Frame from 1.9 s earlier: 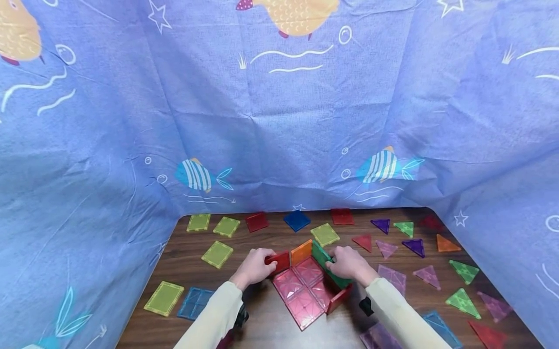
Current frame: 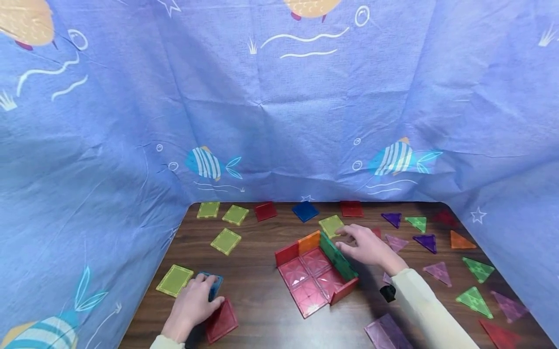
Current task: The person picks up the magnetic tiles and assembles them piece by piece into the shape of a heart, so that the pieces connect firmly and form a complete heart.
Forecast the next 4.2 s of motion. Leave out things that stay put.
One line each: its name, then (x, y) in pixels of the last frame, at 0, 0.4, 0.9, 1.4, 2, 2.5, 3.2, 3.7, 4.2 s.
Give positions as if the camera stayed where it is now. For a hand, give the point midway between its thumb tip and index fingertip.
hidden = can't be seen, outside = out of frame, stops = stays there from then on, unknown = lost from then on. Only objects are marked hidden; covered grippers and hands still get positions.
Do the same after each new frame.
red square tile: (287, 254) (287, 254) (287, 256) (287, 254) (287, 254) (293, 244) stops
red square tile: (221, 321) (228, 321) (236, 320) (256, 307) (279, 300) (286, 294) (309, 304) (313, 302) (315, 299)
right hand: (338, 242) (329, 238) (318, 239) (317, 237) (317, 237) (325, 232) stops

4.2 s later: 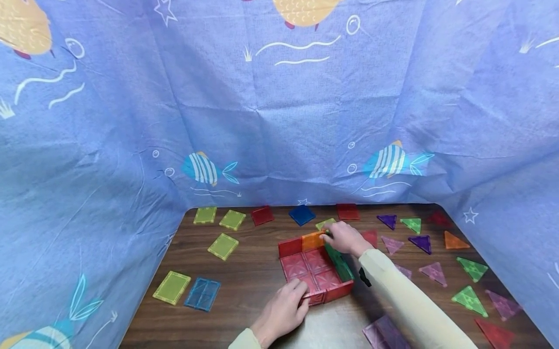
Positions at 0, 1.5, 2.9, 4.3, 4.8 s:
magnetic tile box assembly: (314, 270) (314, 272) (314, 280) (309, 290) (310, 290)
red square tile: (291, 247) (294, 246) (312, 245) (329, 261) (329, 260)
red square tile: (313, 300) (305, 301) (290, 293) (276, 273) (279, 274)
left hand: (308, 304) (300, 304) (282, 288) (279, 277) (281, 278)
right hand: (322, 236) (329, 241) (345, 263) unknown

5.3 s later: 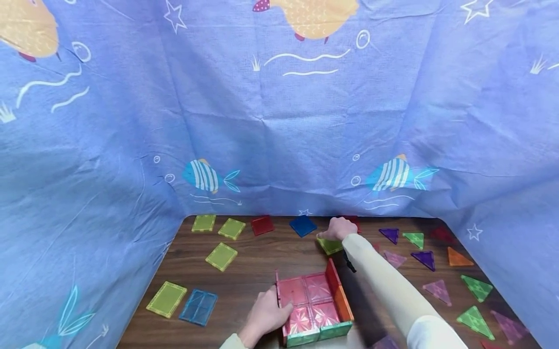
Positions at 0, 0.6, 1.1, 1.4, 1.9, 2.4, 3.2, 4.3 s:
magnetic tile box assembly: (313, 304) (327, 311) stops
red square tile: (332, 273) (349, 283) stops
red square tile: (279, 288) (294, 288) stops
yellow square tile: (331, 243) (331, 245) (329, 244) (331, 244) (343, 243) (325, 242) (330, 265) (334, 274)
left hand: (289, 302) (302, 307) stops
right hand: (326, 237) (324, 240) (325, 246) (327, 246) (333, 236) (329, 238) (334, 263) (339, 274)

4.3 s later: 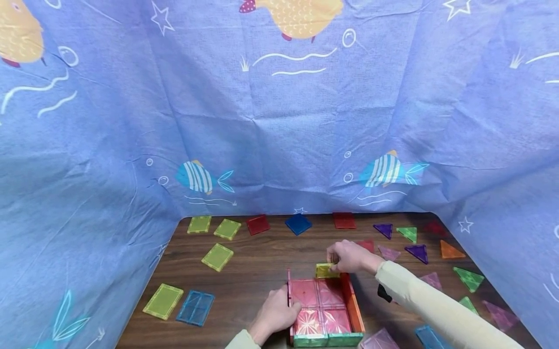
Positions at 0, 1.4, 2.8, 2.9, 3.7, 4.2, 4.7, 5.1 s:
red square tile: (345, 282) (349, 287) (343, 293) (342, 293) (344, 290) (348, 286) stops
dark blue square tile: (299, 224) (299, 224) (293, 225) (292, 225) (290, 217) (291, 223) (300, 239) (304, 254)
right hand: (333, 271) (334, 275) (292, 226) (292, 227) (291, 224) (289, 220) (297, 236) (300, 251)

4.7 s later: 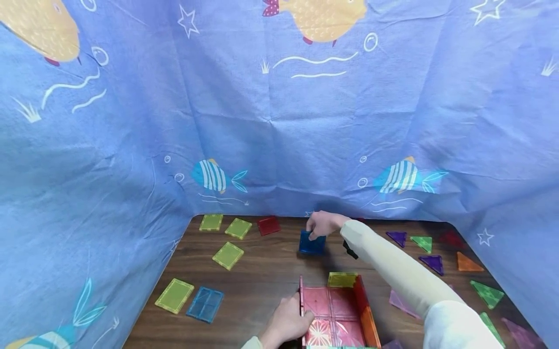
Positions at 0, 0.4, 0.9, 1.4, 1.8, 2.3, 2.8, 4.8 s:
magnetic tile box assembly: (335, 314) (336, 316) (337, 317) (337, 315) (337, 316) (337, 315) (336, 314) (320, 288)
red square tile: (361, 292) (362, 294) (363, 297) (363, 298) (362, 294) (362, 292) (362, 296) (342, 267)
red square tile: (301, 293) (301, 293) (302, 294) (302, 292) (303, 292) (303, 290) (303, 290) (289, 268)
yellow square tile: (342, 280) (343, 282) (344, 283) (343, 283) (345, 282) (345, 281) (344, 279) (327, 258)
dark blue square tile: (312, 242) (315, 257) (315, 269) (316, 280) (317, 281) (317, 280) (316, 279) (302, 259)
left hand: (309, 313) (311, 313) (312, 314) (311, 313) (311, 311) (310, 310) (309, 309) (294, 285)
right hand: (308, 239) (311, 255) (314, 266) (314, 281) (316, 272) (350, 262) (351, 285) unknown

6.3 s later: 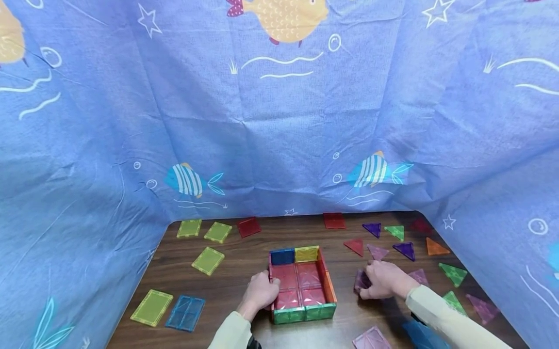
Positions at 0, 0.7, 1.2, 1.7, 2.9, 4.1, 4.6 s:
light purple square tile: (363, 282) (359, 257) (330, 232) (287, 252) (284, 263) stops
right hand: (370, 292) (360, 254) (337, 228) (294, 244) (289, 255) (368, 262) (368, 342)

